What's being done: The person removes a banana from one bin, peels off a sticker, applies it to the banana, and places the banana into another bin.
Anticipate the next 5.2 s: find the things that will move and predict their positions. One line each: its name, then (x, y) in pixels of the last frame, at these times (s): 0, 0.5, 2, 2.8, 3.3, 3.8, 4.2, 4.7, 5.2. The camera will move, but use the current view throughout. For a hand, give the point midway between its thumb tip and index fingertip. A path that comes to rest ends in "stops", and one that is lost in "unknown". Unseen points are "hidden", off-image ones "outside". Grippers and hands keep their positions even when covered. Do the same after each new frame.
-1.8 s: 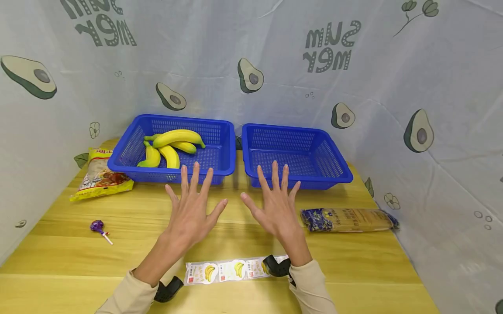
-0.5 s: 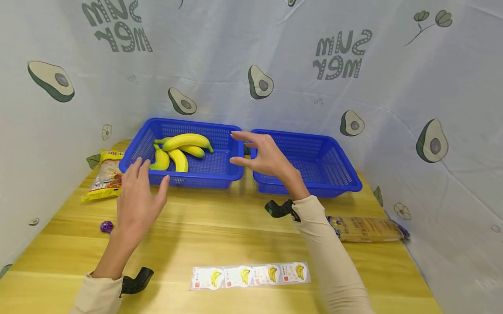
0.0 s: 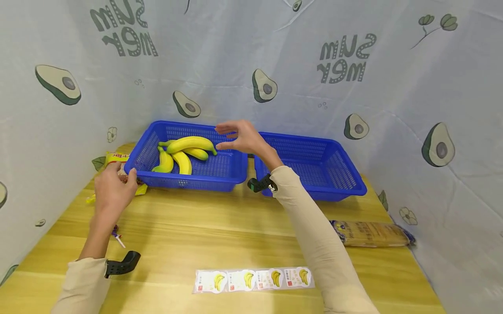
large yellow banana: (191, 143) (191, 143) (188, 143) (204, 136) (222, 141) (233, 159) (240, 180) (255, 207) (256, 221)
left hand: (135, 168) (135, 170) (134, 170) (139, 171) (139, 171) (137, 171) (133, 169) (146, 175) (244, 230)
right hand: (224, 137) (219, 135) (211, 146) (224, 132) (243, 137) (257, 158) (266, 182) (282, 209) (281, 224)

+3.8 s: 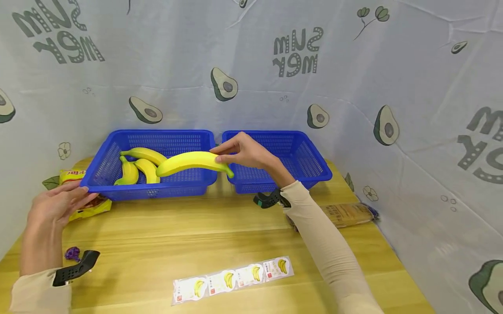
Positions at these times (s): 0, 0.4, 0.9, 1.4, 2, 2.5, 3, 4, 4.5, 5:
large yellow banana: (194, 160) (203, 180) (222, 206) (226, 220) (226, 227) (228, 227) stops
strip of banana stickers: (233, 279) (233, 279) (233, 279) (233, 279) (233, 279) (233, 279) (229, 284) (219, 269) (214, 262) (213, 261)
white sticker with banana picture: (277, 268) (277, 268) (277, 268) (277, 268) (277, 268) (277, 268) (272, 270) (261, 252) (254, 246) (251, 246)
left hand: (91, 185) (88, 184) (100, 188) (213, 230) (252, 267) (260, 275) (252, 284) (239, 265) (240, 255) (243, 253)
right hand: (221, 157) (232, 179) (251, 204) (253, 219) (253, 224) (253, 225) (253, 223) (252, 239) (252, 245) (250, 246)

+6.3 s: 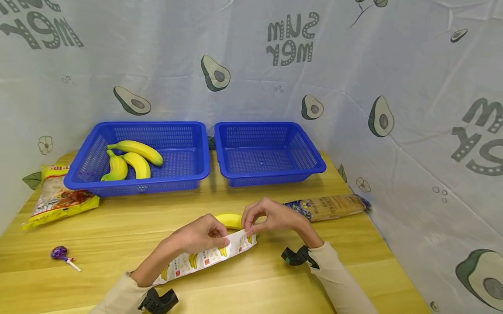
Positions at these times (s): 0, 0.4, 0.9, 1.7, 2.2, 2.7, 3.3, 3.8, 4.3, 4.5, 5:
strip of banana stickers: (206, 258) (200, 268) stops
white sticker with banana picture: (245, 240) (244, 236) (245, 235) (230, 225) (227, 221) stops
left hand: (236, 250) (238, 259) (236, 261) (228, 225) (223, 222) (222, 223) (221, 222) (227, 222) (226, 222) (224, 223) (221, 227)
right hand: (255, 235) (256, 232) (255, 231) (244, 221) (240, 215) (238, 215) (238, 214) (233, 219) (234, 220) (236, 220) (238, 223)

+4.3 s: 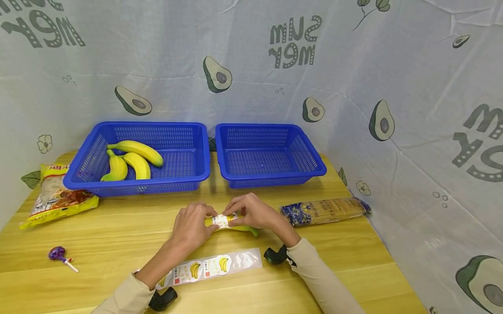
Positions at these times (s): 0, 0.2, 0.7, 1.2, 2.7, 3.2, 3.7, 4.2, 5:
large yellow banana: (225, 222) (225, 222) (225, 225) (229, 230) (247, 185) (244, 157) (239, 149) (240, 152) (238, 161)
white sticker with banana picture: (223, 221) (225, 221) (225, 223) (229, 228) (250, 180) (246, 153) (242, 146) (242, 150) (239, 159)
left hand: (226, 224) (224, 225) (221, 229) (224, 231) (237, 186) (237, 179) stops
right hand: (234, 222) (236, 222) (238, 225) (235, 219) (257, 172) (254, 148) (249, 139) (250, 145) (247, 155)

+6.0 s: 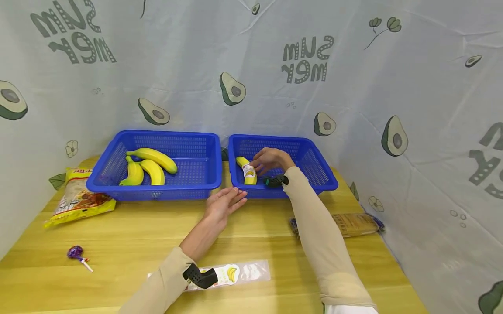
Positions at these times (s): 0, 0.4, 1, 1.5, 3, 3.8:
yellow banana with green tips: (156, 156) (156, 156) (156, 156) (156, 156) (153, 155) (146, 159)
left hand: (246, 190) (240, 205) (179, 200) (126, 188) (100, 185) (100, 184)
right hand: (260, 162) (257, 150) (232, 146) (194, 145) (175, 161) (178, 165)

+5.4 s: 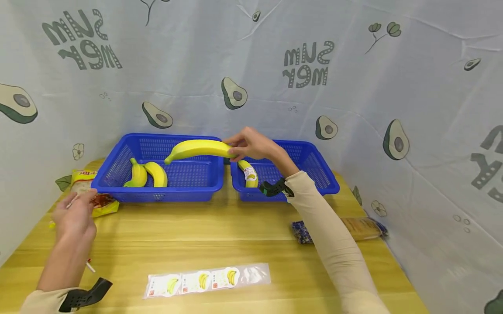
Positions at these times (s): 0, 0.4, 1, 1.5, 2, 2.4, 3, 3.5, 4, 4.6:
yellow banana with green tips: (200, 147) (209, 158) (221, 177) (228, 194) (231, 210) (229, 218) (229, 224) stops
right hand: (233, 149) (245, 160) (257, 180) (264, 201) (264, 216) (261, 225) (259, 231) (261, 231) (261, 230) (255, 223)

